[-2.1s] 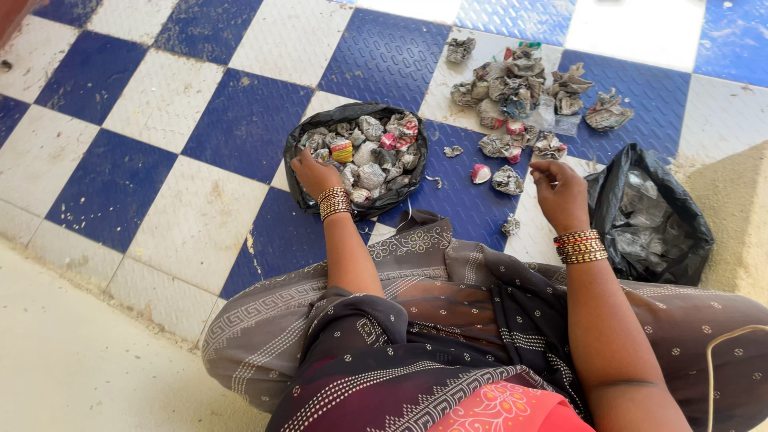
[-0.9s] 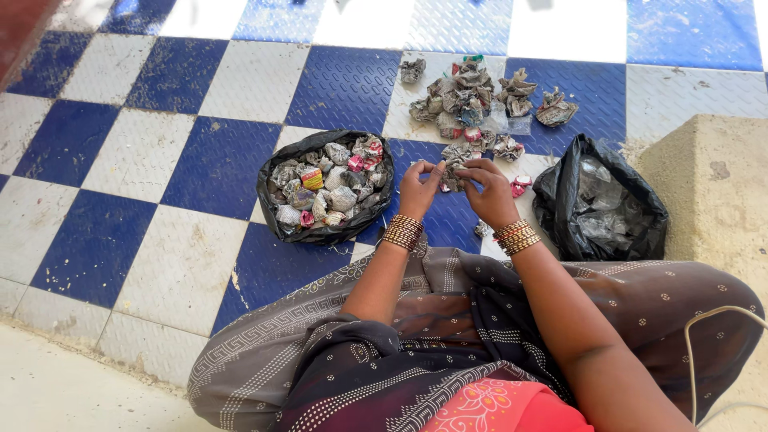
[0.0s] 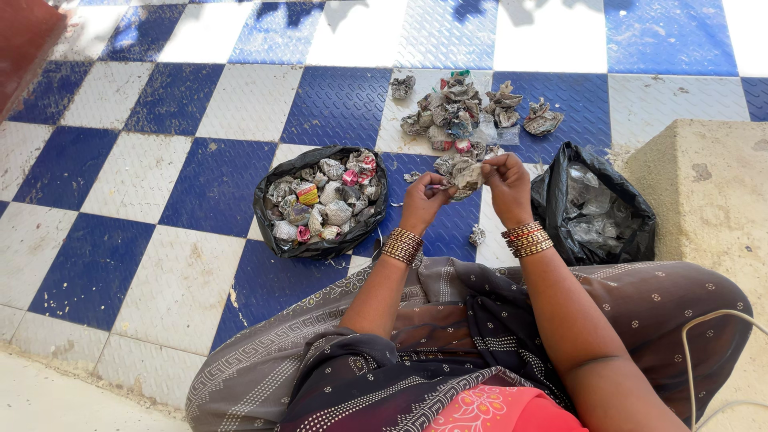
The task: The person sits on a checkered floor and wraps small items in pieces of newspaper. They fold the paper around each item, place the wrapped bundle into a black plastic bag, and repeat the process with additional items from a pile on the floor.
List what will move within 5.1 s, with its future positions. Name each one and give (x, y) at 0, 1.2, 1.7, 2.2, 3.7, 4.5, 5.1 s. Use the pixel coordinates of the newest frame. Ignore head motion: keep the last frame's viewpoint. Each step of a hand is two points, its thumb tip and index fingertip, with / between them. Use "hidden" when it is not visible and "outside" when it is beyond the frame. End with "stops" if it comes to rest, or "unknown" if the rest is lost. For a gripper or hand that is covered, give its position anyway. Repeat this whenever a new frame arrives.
newspaper wrapping sheet: (462, 175) (449, 189) (445, 188) (446, 178) (472, 209) (457, 186) (457, 213)
left hand: (453, 188)/(448, 183) (435, 172)/(428, 176) (385, 157)/(384, 177) (377, 156)/(380, 173) (444, 229)/(431, 211) (418, 172)/(413, 172) (448, 200)/(438, 191)
right hand: (486, 166)/(489, 166) (453, 192)/(457, 174) (483, 175)/(477, 175) (505, 155)/(490, 162) (518, 147)/(510, 172) (535, 142)/(542, 152) (476, 178)/(477, 175)

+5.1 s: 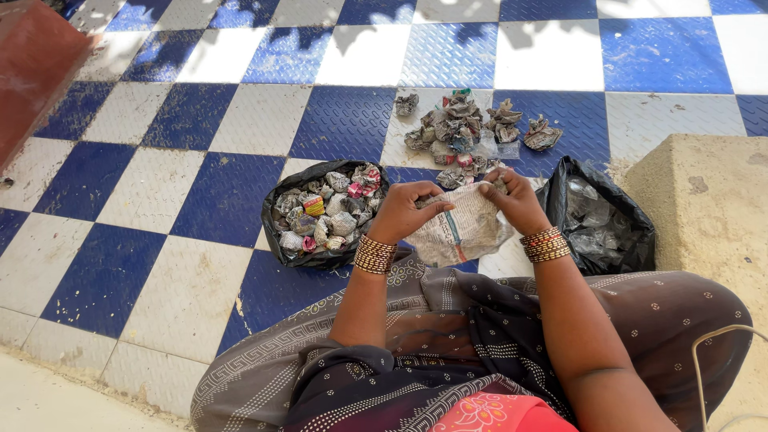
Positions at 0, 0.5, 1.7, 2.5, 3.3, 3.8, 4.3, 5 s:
newspaper wrapping sheet: (461, 223) (483, 205) (461, 187) (439, 200) (444, 201) (470, 201) stops
left hand: (452, 209)/(442, 200) (400, 182)/(392, 190) (399, 168)/(407, 187) (404, 167)/(413, 161) (417, 173)/(421, 159) (378, 169)/(371, 163) (422, 180)/(425, 182) (389, 174)/(389, 172)
right hand: (480, 190)/(481, 188) (520, 163)/(522, 164) (534, 154)/(538, 161) (451, 221)/(456, 169) (458, 209)/(466, 188) (494, 191)/(500, 173) (499, 186)/(502, 182) (511, 183)/(512, 184)

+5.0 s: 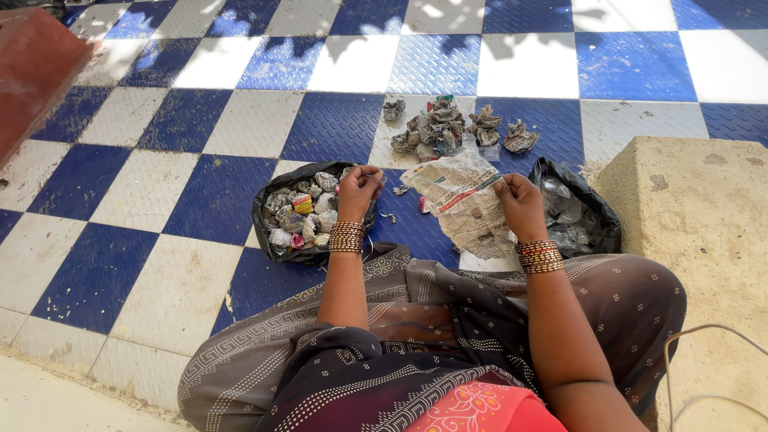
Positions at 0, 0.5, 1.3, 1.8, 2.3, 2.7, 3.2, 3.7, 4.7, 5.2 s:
newspaper wrapping sheet: (463, 200) (469, 215) (450, 203) (465, 194) (443, 193) (421, 189) (454, 194) (451, 197) (456, 193) (434, 197)
left hand: (382, 173)/(381, 172) (466, 215)/(461, 184) (433, 197)/(435, 189) (436, 194)/(436, 172) (437, 195)/(433, 181) (415, 186)/(409, 183) (455, 208)/(446, 195) (446, 202)/(442, 187) (457, 204)/(443, 191) (428, 192)/(424, 188)
right hand: (496, 183)/(497, 185) (476, 191)/(481, 181) (462, 210)/(459, 196) (482, 187)/(480, 172) (457, 210)/(450, 189) (447, 219)/(442, 187) (460, 205)/(455, 189) (455, 206)/(453, 189) (464, 200)/(463, 186) (454, 200)/(441, 184)

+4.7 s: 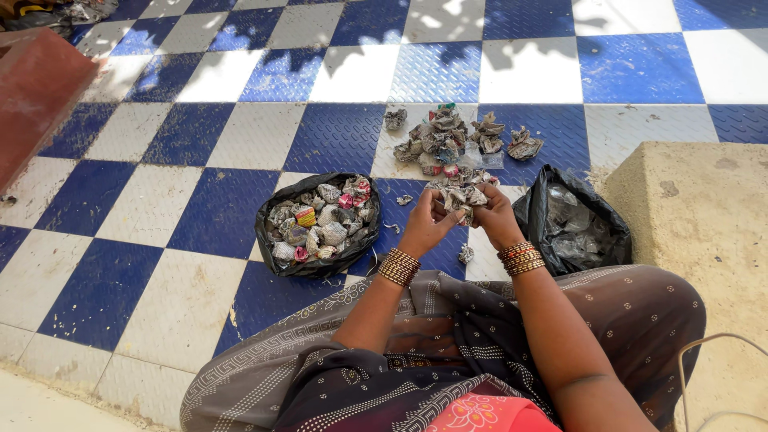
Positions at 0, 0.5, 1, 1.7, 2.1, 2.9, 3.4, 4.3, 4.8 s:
newspaper wrapping sheet: (460, 200) (438, 205) (459, 203) (454, 208) (454, 204) (458, 200) (445, 201) (443, 205) (452, 209)
left hand: (460, 212)/(446, 199) (431, 200)/(427, 196) (456, 207)/(450, 196) (449, 208)/(447, 195) (446, 205)/(447, 194) (455, 208)/(451, 187) (442, 202)/(437, 192) (440, 204)/(441, 189) (446, 212)/(447, 207)
right hand: (468, 207)/(467, 193) (458, 208)/(444, 192) (464, 204)/(462, 193) (461, 200)/(455, 193) (460, 208)/(458, 190) (464, 203)/(459, 186) (442, 215)/(446, 185) (447, 220)/(447, 198) (452, 216)/(452, 197)

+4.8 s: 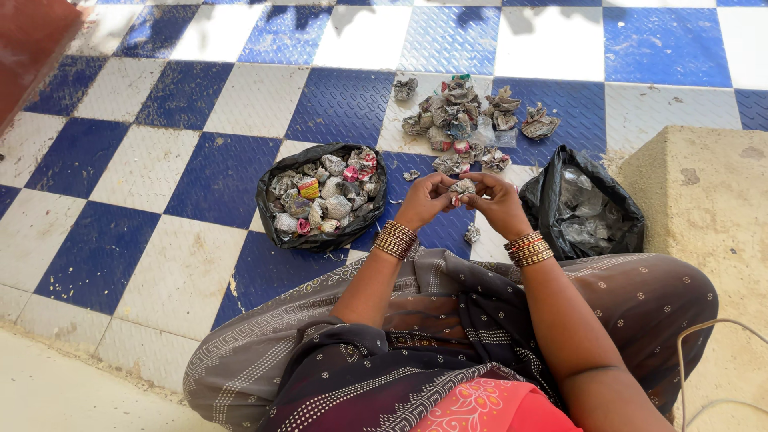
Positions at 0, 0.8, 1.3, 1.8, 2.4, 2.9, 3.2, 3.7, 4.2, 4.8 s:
newspaper wrapping sheet: (462, 191) (466, 186) (465, 192) (466, 195) (467, 200) (435, 177) (337, 173) (316, 185) hidden hidden
left hand: (456, 194)/(457, 189) (463, 184)/(464, 173) (459, 187)/(460, 185) (462, 188)/(460, 188) (460, 192)/(459, 192) (442, 179)/(438, 170) (344, 174)/(336, 167) (338, 195)/(327, 181) (347, 197)/(337, 196) (348, 184)/(339, 180)
right hand: (462, 199)/(462, 178) (469, 185)/(469, 173) (465, 194)/(466, 185) (469, 194)/(473, 192) (470, 198)/(471, 195) (468, 200)/(466, 183) (461, 209)/(456, 202) (463, 210)/(458, 204) (467, 208)/(462, 201) (493, 194)/(489, 188)

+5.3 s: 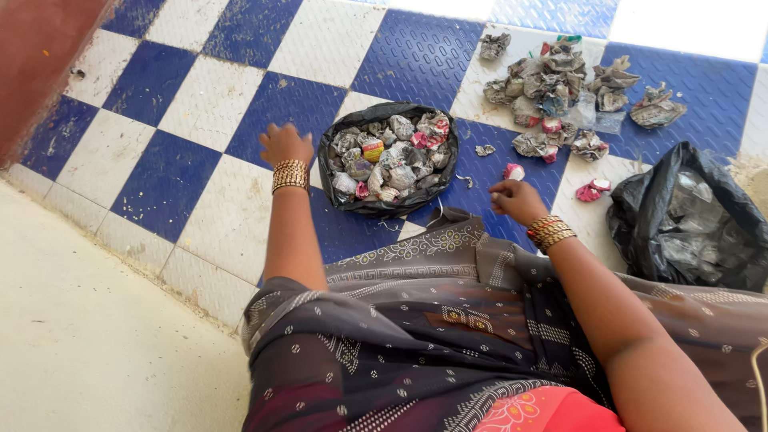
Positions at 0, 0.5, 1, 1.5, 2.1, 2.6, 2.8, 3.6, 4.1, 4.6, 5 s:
black plastic bag of wrapped bundles: (388, 158) (388, 156) (380, 144) (394, 156) (398, 160) (389, 160) stops
heap of crumpled newspaper pieces: (540, 84) (540, 84) (540, 84) (540, 84) (540, 84) (540, 84) (531, 79) (552, 97) (552, 99) (548, 124) (536, 155)
small crumpled newspaper wad: (493, 46) (493, 46) (493, 46) (493, 46) (493, 46) (493, 46) (493, 46) (491, 78) hidden hidden hidden
left hand: (311, 141)/(296, 137) (345, 181)/(326, 183) (331, 134)/(326, 136) (343, 141)/(334, 139) (346, 146)/(337, 132) (491, 241)/(488, 234) (493, 235)/(488, 232) (493, 227)/(495, 227) stops
right hand: (494, 196)/(490, 192) (444, 154)/(448, 164) (436, 175)/(437, 174) (456, 133)/(460, 128) (458, 126)/(463, 116) (496, 115)/(496, 109) (490, 93)/(489, 85) (485, 88)/(487, 71) (486, 164)/(490, 140) (554, 58)/(559, 36) (544, 98)/(533, 90)

